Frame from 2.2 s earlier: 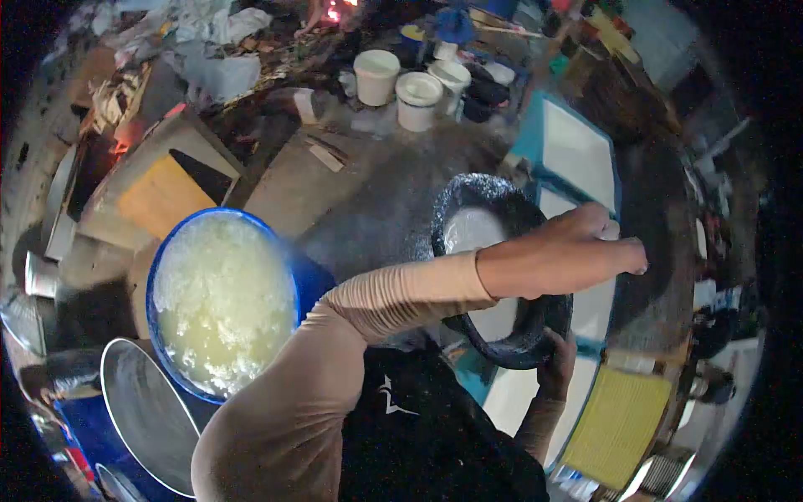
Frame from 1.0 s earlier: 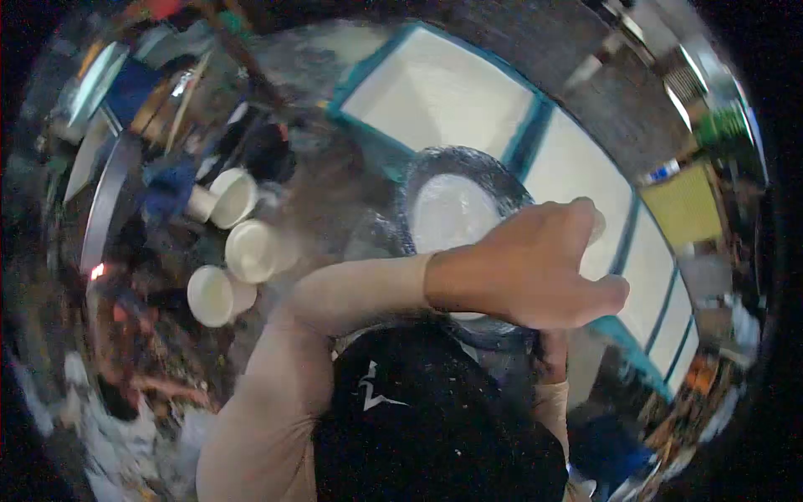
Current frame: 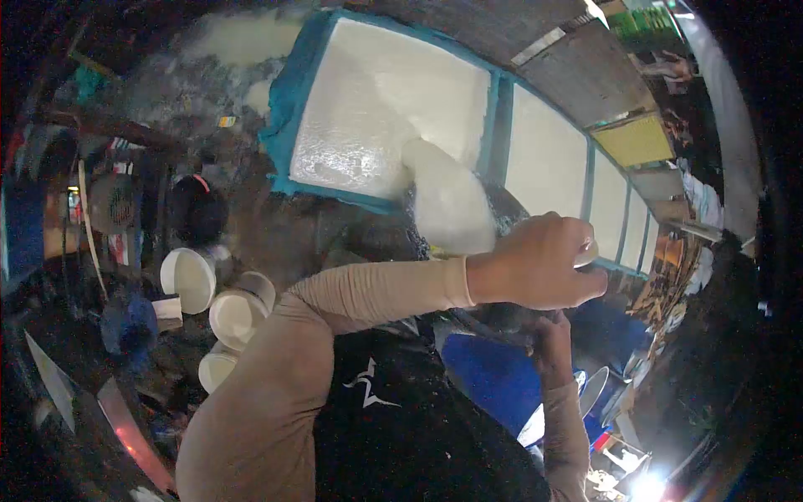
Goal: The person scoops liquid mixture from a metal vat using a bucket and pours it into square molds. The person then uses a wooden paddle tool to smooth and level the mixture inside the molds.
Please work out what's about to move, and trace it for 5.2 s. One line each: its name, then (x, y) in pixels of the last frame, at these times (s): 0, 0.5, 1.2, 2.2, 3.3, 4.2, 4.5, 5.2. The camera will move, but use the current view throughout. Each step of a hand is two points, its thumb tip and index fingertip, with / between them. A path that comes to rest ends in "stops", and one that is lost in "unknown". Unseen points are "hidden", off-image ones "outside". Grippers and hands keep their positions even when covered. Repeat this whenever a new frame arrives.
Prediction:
black bucket with pale looped handle: (474, 248) (469, 239) (470, 246) (495, 237) (496, 231) (495, 229) (501, 212) (606, 318)
left hand: (594, 277)/(570, 261) (569, 288)/(547, 276) (426, 239)/(384, 215) (446, 238)/(440, 213) (448, 249)/(457, 219) (392, 230)/(403, 226) (416, 219)/(420, 173) (624, 332)/(630, 327)
right hand: (535, 316)/(535, 297) (542, 290)/(539, 278) (549, 280)/(537, 278) (552, 275)/(549, 260) (535, 271)/(542, 253) (491, 284)/(507, 281) (518, 290)/(538, 277) (582, 346)/(580, 343)

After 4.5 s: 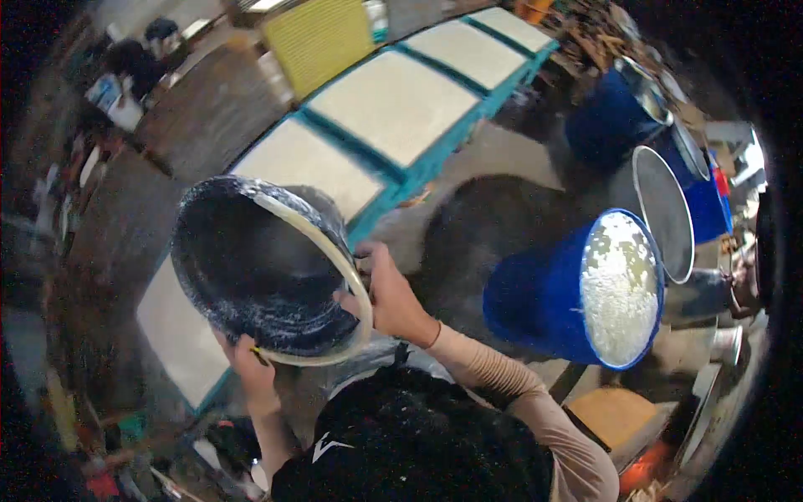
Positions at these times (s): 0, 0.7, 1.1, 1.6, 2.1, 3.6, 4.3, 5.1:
black bucket with pale looped handle: (270, 270) (576, 130) (627, 114) (621, 52) (644, 26) (676, 77) (675, 64) (675, 71)
left hand: (253, 334)/(229, 308) (585, 122)/(586, 111) (617, 105)/(619, 103) (610, 34)/(608, 40) (627, 16)/(629, 20) (688, 67)/(688, 71) (682, 57)/(682, 61) (687, 63)/(686, 64)
right hand: (338, 299)/(354, 262) (586, 181)/(583, 181) (621, 147)/(620, 148) (618, 87)/(618, 87) (634, 110)/(637, 118) (619, 113)/(620, 119) stops

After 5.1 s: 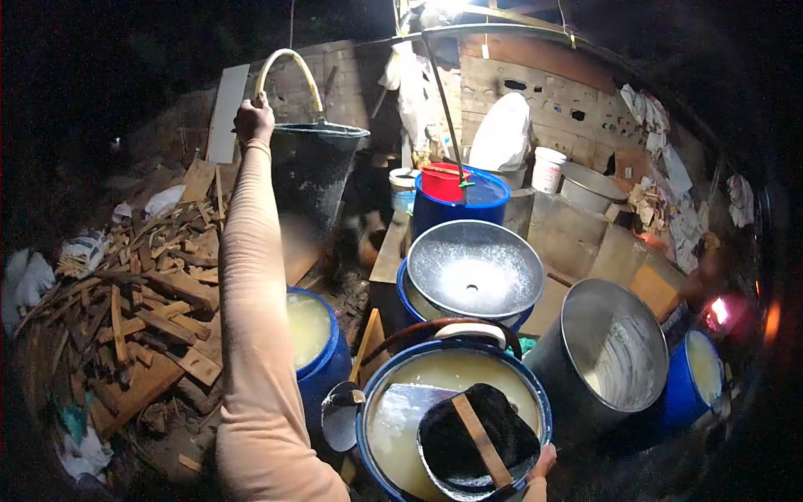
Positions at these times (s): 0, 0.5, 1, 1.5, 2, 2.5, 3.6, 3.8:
black scoop bucket with wooden crossbar: (479, 439) (479, 439) (479, 439) (480, 431) (624, 333) (617, 353) (575, 378) (568, 380)
left hand: (260, 88)/(252, 100) (262, 106)/(259, 115) (464, 413)/(445, 406) (495, 446)/(479, 436) (606, 354)/(610, 332) (628, 325)/(632, 310) (565, 355)/(558, 342) (568, 344)/(557, 328)
right hand: (547, 440)/(543, 443) (549, 441)/(547, 438) (617, 447)/(595, 441) (627, 407)/(613, 408) (650, 343)/(651, 325) (621, 355)/(615, 357) (558, 382)/(560, 384) (553, 385)/(555, 388)

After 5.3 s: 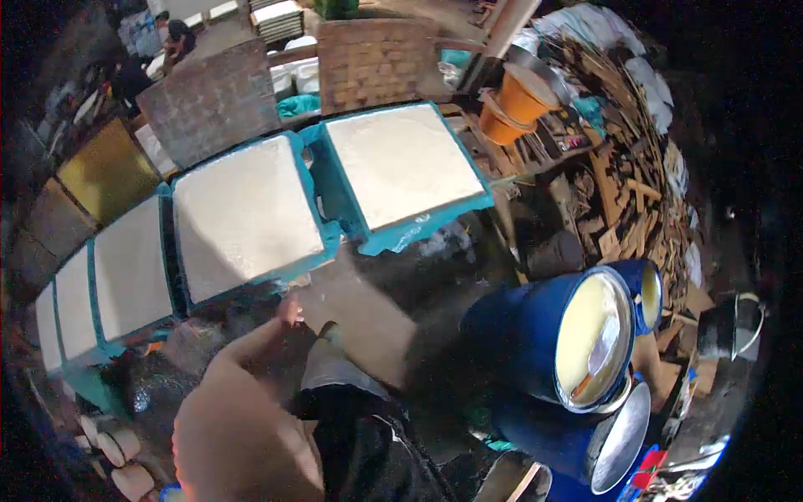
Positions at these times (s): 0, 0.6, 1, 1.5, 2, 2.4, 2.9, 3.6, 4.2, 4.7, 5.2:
black scoop bucket with wooden crossbar: (517, 482) (483, 253) (484, 201) (477, 187) (470, 182) (466, 180) (467, 182) (464, 189) (474, 203) (416, 264) (255, 279)
left hand: (298, 290)/(302, 291) (260, 279)/(269, 278) (250, 293)/(259, 292) (249, 279)/(259, 279) (250, 297)/(259, 294) (253, 301)/(258, 300) (249, 295)/(259, 295) (253, 295)/(265, 296) (248, 293)/(260, 288) (204, 309)/(212, 307) (208, 309)/(221, 313)
right hand: outside/(498, 500) (492, 259)/(498, 256) (489, 203)/(499, 202) (480, 183)/(490, 184) (474, 176)/(483, 177) (469, 172)/(479, 174) (465, 175)/(475, 174) (458, 170)/(471, 167) (470, 186)/(481, 184) (421, 259)/(430, 252) (254, 262)/(269, 255)

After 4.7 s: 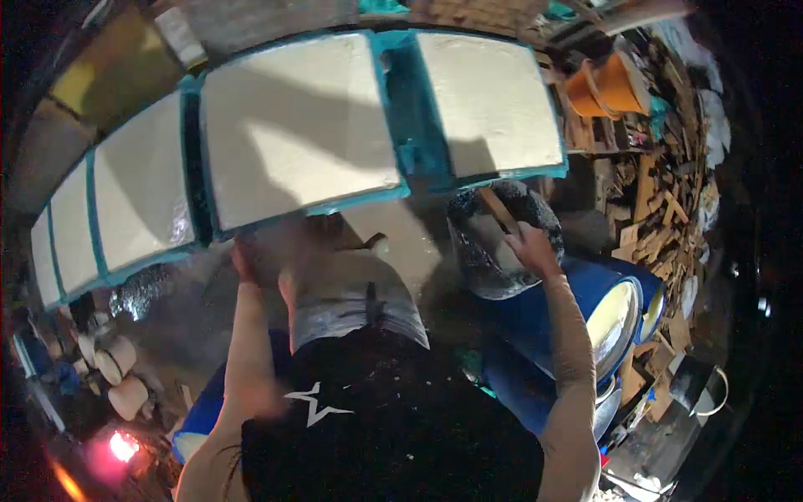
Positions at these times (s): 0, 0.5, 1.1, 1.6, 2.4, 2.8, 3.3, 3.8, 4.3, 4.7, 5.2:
black scoop bucket with wooden crossbar: (502, 236) (334, 231) (323, 228) (348, 229) (447, 465) outside (414, 439) (389, 431) (398, 401) (430, 394) (440, 432)
left hand: (235, 234)/(244, 228) (240, 233)/(255, 236) (246, 232)/(249, 238) (254, 237)/(259, 241) (317, 285)/(319, 282) (476, 383)/(474, 378) (513, 419)/(516, 409) (513, 410)/(525, 402) (511, 411)/(523, 407) (515, 417)/(518, 408) (512, 426)/(523, 414)
right hand: (510, 234)/(518, 228) (341, 214)/(359, 205) (306, 183)/(333, 173) (333, 173)/(350, 165) (425, 486)/(441, 474) outside (415, 438)/(412, 434) (401, 413)/(396, 412) (405, 388)/(400, 387) (434, 391)/(427, 388) (438, 430)/(435, 429)

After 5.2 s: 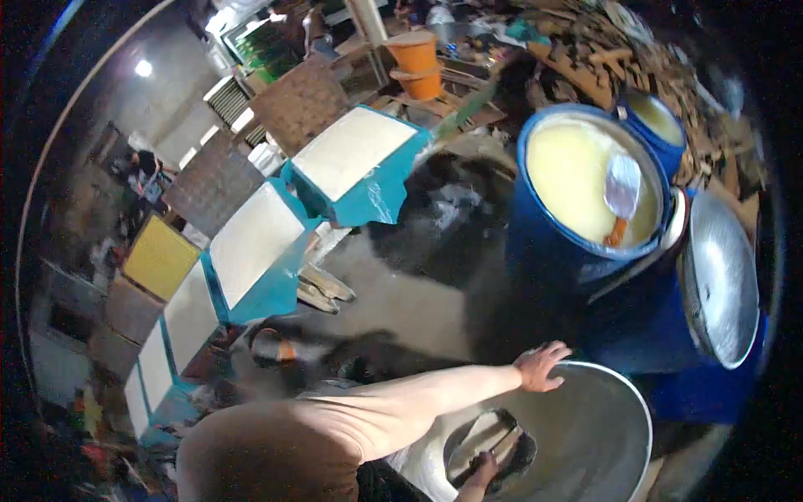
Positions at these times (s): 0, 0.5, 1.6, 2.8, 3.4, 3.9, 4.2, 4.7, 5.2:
black scoop bucket with wooden crossbar: (492, 452) (492, 480) (242, 280) (243, 259) (253, 265) (202, 309) (174, 334) (175, 347) (178, 347)
left hand: (557, 377)/(563, 349) (292, 349)/(291, 350) (201, 351)/(207, 351) (205, 355)/(211, 357) (203, 360)/(209, 362) (192, 378)/(197, 379) (181, 372)/(190, 375) (186, 376)/(194, 379) (180, 371)/(190, 376)
right hand: (484, 449)/(482, 450) outside (238, 280)/(247, 269) (240, 252)/(250, 250) (250, 264)/(260, 257) (198, 310)/(206, 304) (169, 332)/(177, 331) stops

